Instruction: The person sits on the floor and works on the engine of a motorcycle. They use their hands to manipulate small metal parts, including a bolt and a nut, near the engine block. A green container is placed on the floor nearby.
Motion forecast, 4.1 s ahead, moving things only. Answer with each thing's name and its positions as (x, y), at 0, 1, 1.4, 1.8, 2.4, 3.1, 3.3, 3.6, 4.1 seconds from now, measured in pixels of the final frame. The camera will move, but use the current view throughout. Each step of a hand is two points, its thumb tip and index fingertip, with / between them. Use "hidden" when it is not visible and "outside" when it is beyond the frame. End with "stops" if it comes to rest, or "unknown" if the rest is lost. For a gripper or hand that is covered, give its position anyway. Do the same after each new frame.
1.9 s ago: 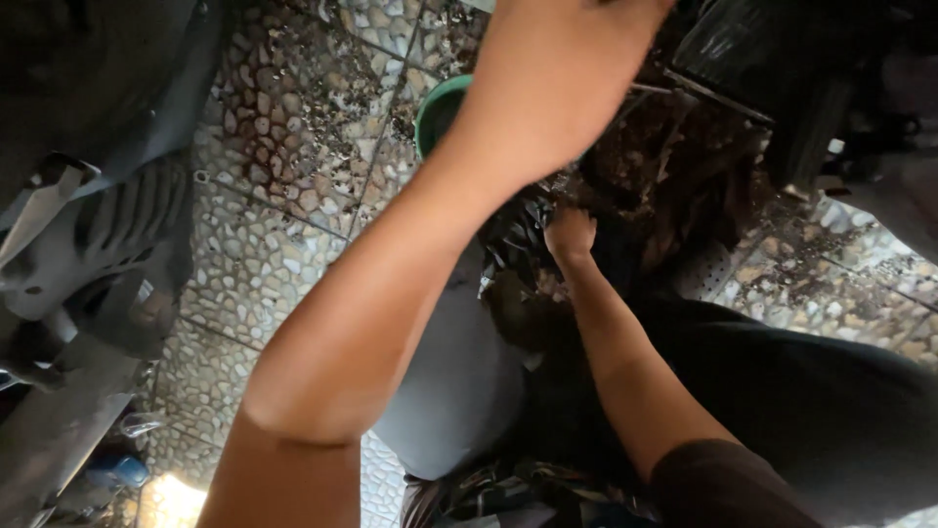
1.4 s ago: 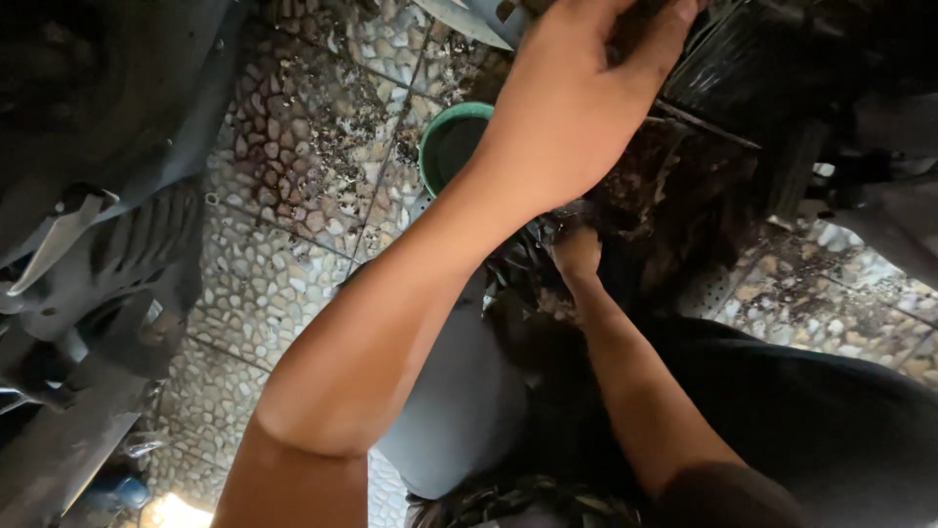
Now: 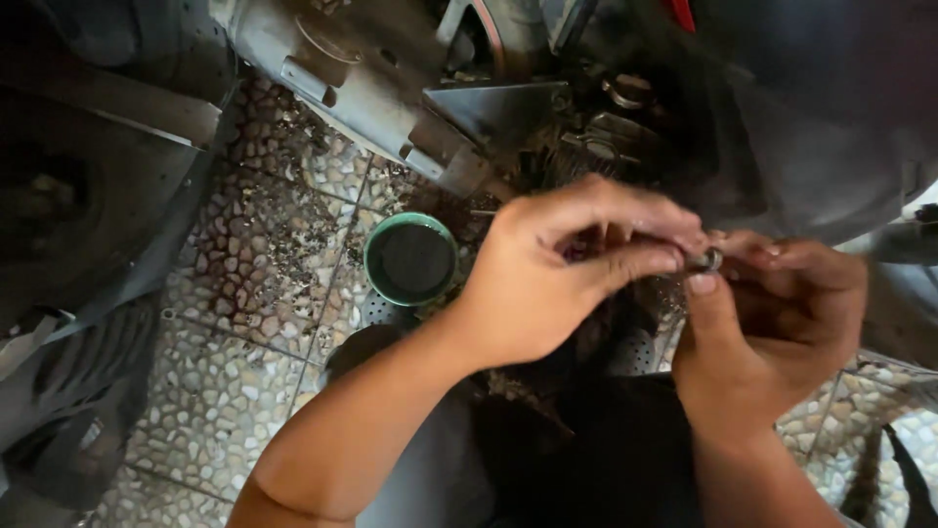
small cylindrical metal part: (703, 261) (673, 304) (674, 301) (674, 306) (671, 299) (616, 311) (610, 392) (553, 381) hidden
left hand: (668, 264)/(670, 237) (649, 310)/(674, 287) (646, 311)/(676, 273) (645, 318)/(668, 289) (645, 309)/(659, 282) (595, 316)/(613, 293) (587, 390)/(603, 377) (539, 391)/(560, 360) unknown
right hand: (703, 263)/(772, 258) (676, 307)/(707, 292) (675, 308)/(710, 303) (670, 309)/(725, 303) (671, 304)/(713, 296) (642, 324)/(674, 296) (629, 306)/(641, 284) (498, 367)/(493, 361) (449, 413)/(448, 407)

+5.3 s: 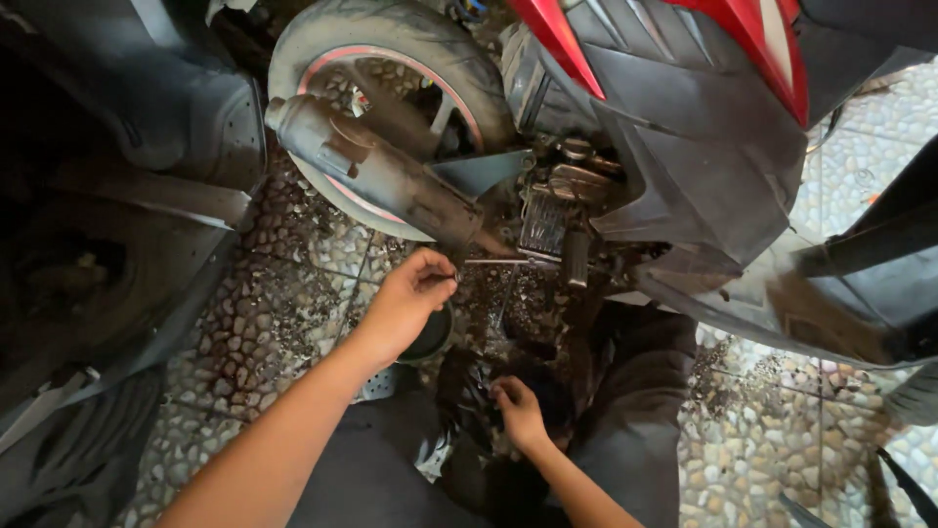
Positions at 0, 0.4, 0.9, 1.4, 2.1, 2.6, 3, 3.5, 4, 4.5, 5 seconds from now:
small cylindrical metal part: (450, 277) (462, 302) (474, 308) (480, 303) (479, 308) (444, 250) (435, 241) (442, 238) (438, 245) (444, 256) (525, 324)
left hand: (453, 287)/(451, 275) (467, 309)/(463, 298) (462, 305)/(463, 296) (467, 299)/(473, 295) (471, 310)/(475, 299) (445, 260)/(442, 249) (442, 250)/(433, 232) (449, 247)/(441, 232) (446, 252)/(436, 237) (451, 257)/(445, 250) (516, 336)/(500, 323)
right hand: (497, 390)/(493, 388) (495, 357)/(492, 352) (492, 312)/(492, 302) (496, 315)/(503, 304) (493, 320)/(495, 313) (468, 360)/(471, 351) (452, 359)/(455, 337) (459, 361)/(465, 344) (469, 350)/(476, 337) (500, 347)/(487, 320) (566, 362)/(562, 342)

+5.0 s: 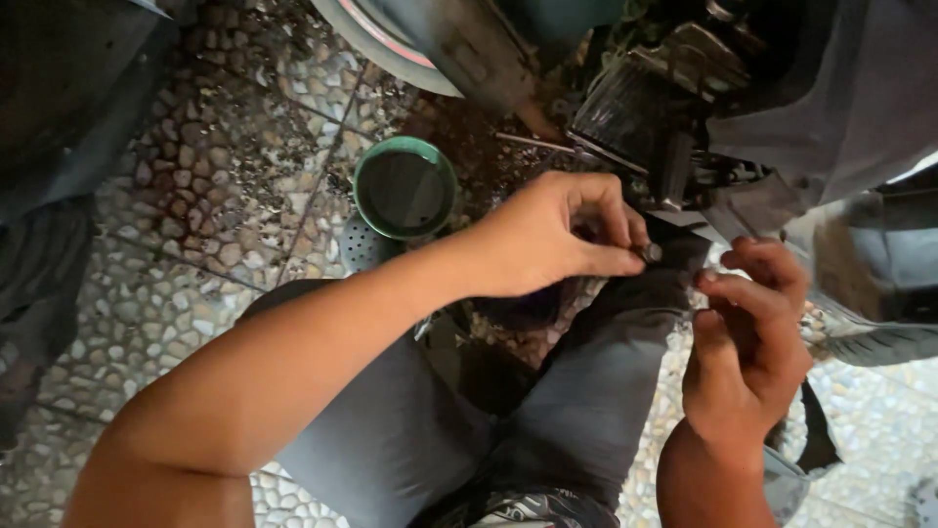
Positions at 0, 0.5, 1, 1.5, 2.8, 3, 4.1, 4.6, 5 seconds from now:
small cylindrical metal part: (649, 254) (676, 286) (679, 281) (685, 275) (664, 276) (664, 281) (654, 268) stops
left hand: (631, 266)/(611, 245) (660, 302)/(642, 275) (658, 295)/(652, 267) (661, 283)/(659, 260) (651, 301)/(642, 266) (647, 300)/(641, 266) (644, 288)/(635, 249) stops
right hand: (701, 314)/(707, 290) (694, 319)/(697, 294) (710, 319)/(713, 299) (703, 313)/(728, 287) (681, 320)/(712, 277) (670, 308)/(694, 278) (684, 329)/(704, 290) (729, 336)/(704, 273) (673, 329)/(689, 279)

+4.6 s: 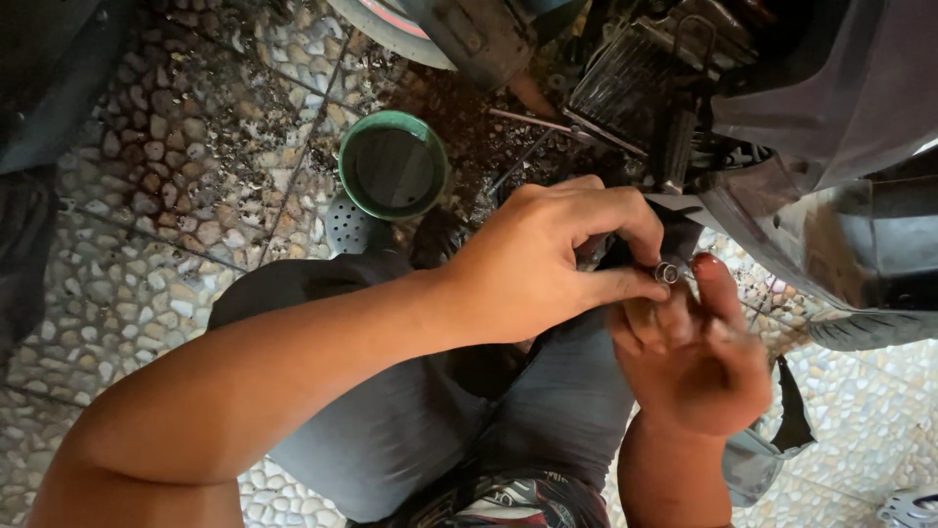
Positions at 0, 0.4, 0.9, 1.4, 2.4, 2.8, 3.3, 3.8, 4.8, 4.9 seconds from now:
small cylindrical metal part: (667, 273) (666, 275) (664, 270) (667, 262) (673, 265) (679, 261) (681, 259) (679, 258) (674, 254) (674, 252)
left hand: (656, 292)/(647, 251) (653, 294)/(647, 253) (649, 286)/(637, 250) (649, 280)/(649, 241) (653, 279)/(655, 253) (652, 270)/(667, 248) (654, 269)/(669, 244) (656, 263)/(668, 247) (649, 251)/(666, 238) (651, 252)/(667, 237)
right hand: (729, 338)/(709, 274) (673, 329)/(693, 280) (681, 328)/(693, 293) (715, 341)/(710, 290) (682, 342)/(692, 281) (709, 338)/(703, 300) (696, 330)/(695, 288) (695, 316)/(700, 281) (687, 285)/(684, 264) (692, 287)/(698, 273)

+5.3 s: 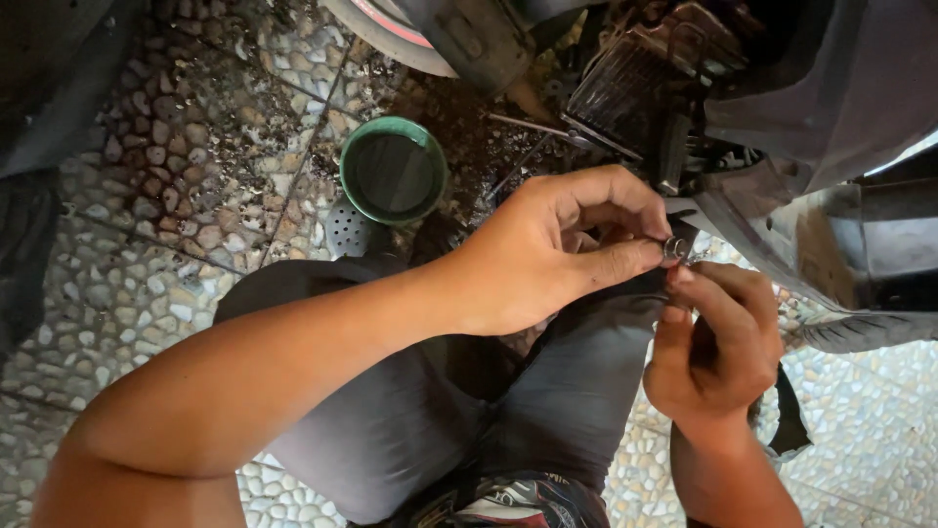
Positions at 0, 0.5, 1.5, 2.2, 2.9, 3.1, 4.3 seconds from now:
small cylindrical metal part: (674, 249) (668, 257) (674, 268) (672, 267) (675, 263) (677, 261) (671, 250)
left hand: (649, 259)/(657, 240) (641, 268)/(651, 249) (641, 284)/(635, 269) (640, 284)/(642, 268) (640, 271)/(641, 250) (644, 269)/(640, 247) (640, 259)/(632, 236)
right hand: (672, 296)/(687, 273) (774, 310)/(756, 319) (729, 352)/(690, 292) (687, 329)/(672, 301) (656, 337)/(665, 301) (660, 338)/(683, 300) (633, 298)/(691, 259)

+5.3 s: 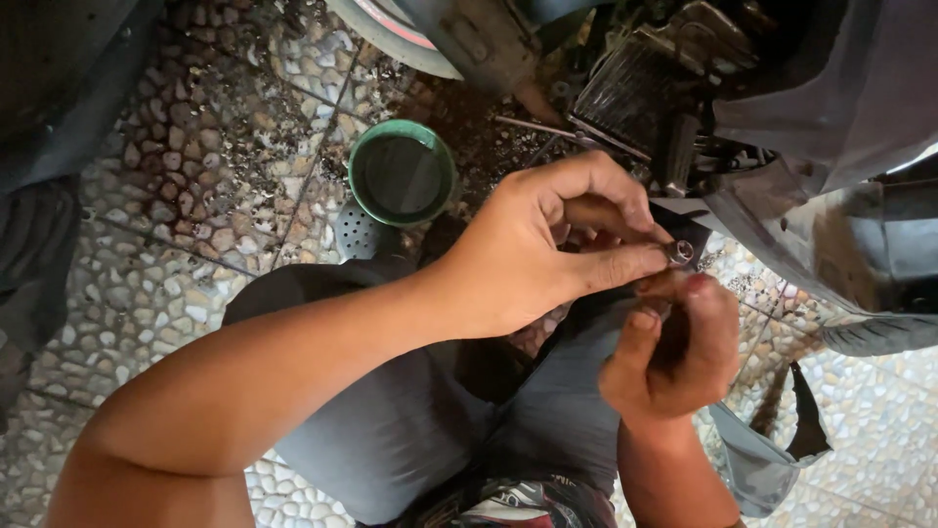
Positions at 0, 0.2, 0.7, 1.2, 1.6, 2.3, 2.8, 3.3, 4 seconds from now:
right hand: (641, 311)/(692, 278) (639, 298)/(692, 265) (645, 298)/(683, 272) (654, 304)/(706, 278) (662, 298)/(722, 266) (660, 291)/(693, 270) (663, 297)/(693, 273) (655, 292)/(684, 269) (658, 293)/(681, 272)

